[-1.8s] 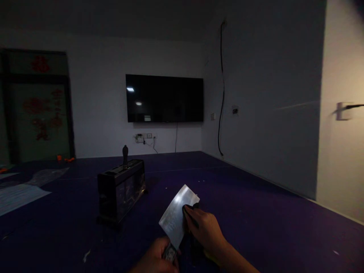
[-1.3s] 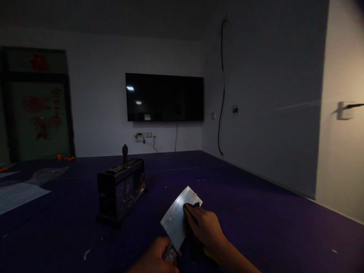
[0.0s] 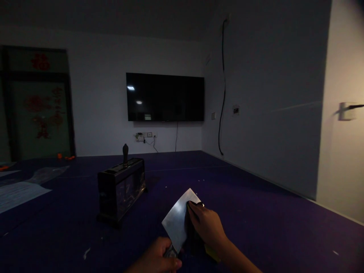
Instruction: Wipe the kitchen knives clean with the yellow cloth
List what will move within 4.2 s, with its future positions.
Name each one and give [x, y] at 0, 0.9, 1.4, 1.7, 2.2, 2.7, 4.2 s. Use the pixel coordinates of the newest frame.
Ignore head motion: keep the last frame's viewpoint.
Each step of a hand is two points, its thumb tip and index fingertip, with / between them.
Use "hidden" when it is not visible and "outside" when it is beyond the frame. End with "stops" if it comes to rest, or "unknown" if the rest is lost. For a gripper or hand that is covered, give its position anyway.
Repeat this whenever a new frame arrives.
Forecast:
yellow and black cloth: [200, 233] [194, 238] [194, 239] [203, 231] [203, 231] [188, 244] [183, 246]
right hand: [192, 211]/[187, 204] [187, 218]/[181, 210] [188, 217]/[182, 209] [196, 206]/[192, 201] [195, 208]/[191, 201] [182, 223]/[177, 215] [175, 239]/[169, 233]

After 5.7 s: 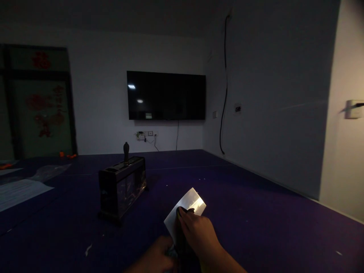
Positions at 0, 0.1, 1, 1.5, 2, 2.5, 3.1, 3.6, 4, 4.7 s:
steel cleaver: [180, 219] [181, 215] [179, 217] [179, 217] [179, 216] [185, 213] [179, 222] stops
yellow and black cloth: [185, 240] [182, 244] [185, 235] [177, 223] [182, 232] [179, 239] [194, 237] [191, 238] [204, 227] [198, 231]
right hand: [182, 219]/[177, 211] [178, 225]/[173, 216] [182, 216]/[176, 209] [168, 225]/[164, 217] [180, 210]/[175, 204] [172, 226]/[166, 219] [187, 212]/[181, 204] [186, 217]/[178, 208] [198, 202]/[193, 194] [194, 209]/[188, 198]

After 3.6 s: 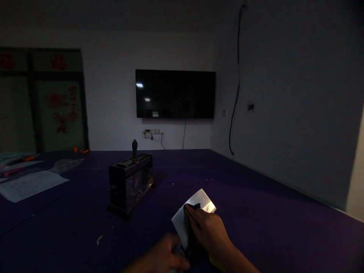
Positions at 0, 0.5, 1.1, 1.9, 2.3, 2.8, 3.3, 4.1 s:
yellow and black cloth: [198, 239] [213, 229] [206, 233] [212, 229] [204, 234] [214, 228] [210, 230] [200, 238]
left hand: [191, 270]/[190, 257] outside/[190, 259] outside/[189, 258] outside/[188, 257] [189, 272]/[189, 256] outside/[190, 258] [188, 272]/[189, 256] [187, 269]/[189, 256]
right hand: [194, 218]/[185, 207] [206, 203]/[201, 195] [201, 209]/[195, 199] [207, 202]/[202, 194] [198, 211]/[191, 201] [208, 200]/[204, 193] [204, 205]/[200, 197] [194, 219]/[186, 208]

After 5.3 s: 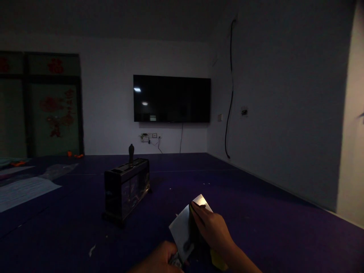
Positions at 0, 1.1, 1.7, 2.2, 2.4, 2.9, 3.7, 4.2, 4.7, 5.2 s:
steel cleaver: [185, 230] [184, 229] [189, 221] [186, 220] [186, 218] [182, 225] stops
yellow and black cloth: [202, 239] [200, 241] [188, 240] [186, 238] [185, 238] [201, 240] [207, 233] [205, 233] [201, 234] [199, 238]
left hand: outside/[186, 267] outside/[185, 272] outside/[191, 269] outside/[186, 266] outside/[189, 266] outside/[182, 260] [183, 272]/[183, 260] [182, 272]/[182, 252] [183, 268]/[179, 255] [184, 267]/[180, 257]
right hand: [196, 214]/[189, 204] [193, 216]/[187, 207] [177, 245]/[169, 233] [179, 246]/[169, 235] [180, 242]/[171, 231] [196, 216]/[189, 207] [203, 209]/[200, 203] [202, 210]/[199, 205] [199, 213]/[196, 207] [195, 218]/[191, 214]

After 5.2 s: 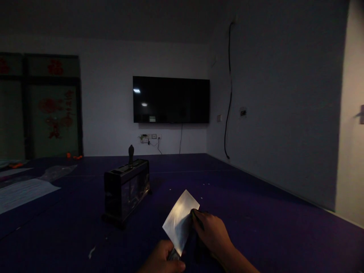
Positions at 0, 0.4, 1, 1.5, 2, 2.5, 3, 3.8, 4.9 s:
yellow and black cloth: [200, 239] [193, 250] [185, 247] [182, 243] [186, 252] [184, 244] [186, 248] [193, 244] [205, 238]
left hand: [185, 268]/[180, 258] [185, 269]/[183, 261] [185, 270]/[186, 267] outside/[188, 262] [188, 270]/[184, 269] [189, 272]/[188, 267] [182, 271]/[183, 266] outside/[184, 262] outside/[185, 262]
right hand: [196, 218]/[191, 214] [191, 232]/[188, 238] [182, 252]/[178, 253] [177, 241]/[169, 232] [189, 248]/[185, 251] [186, 235]/[175, 226] [190, 241]/[184, 242] [192, 226]/[183, 220] [203, 214]/[197, 210]

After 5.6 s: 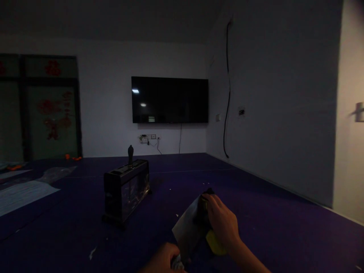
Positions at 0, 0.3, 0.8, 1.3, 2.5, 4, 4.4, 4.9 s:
steel cleaver: [189, 229] [181, 221] [166, 208] [178, 212] [172, 211] [167, 212] [170, 212] [173, 213]
yellow and black cloth: [209, 226] [209, 232] [207, 239] [201, 246] [207, 233] [197, 233] [198, 234] [184, 215]
left hand: outside/[184, 264] [179, 256]/[181, 250] [169, 232]/[166, 229] [173, 239]/[166, 228] [170, 229]/[170, 249] [169, 229]/[168, 249] [169, 225]/[165, 254] [172, 234]/[172, 249]
right hand: [210, 205]/[202, 198] [207, 208]/[201, 203] [202, 206]/[198, 213] [192, 213]/[188, 224] [198, 208]/[196, 201] [193, 246]/[171, 232] [194, 245]/[172, 231] [195, 234]/[177, 221]

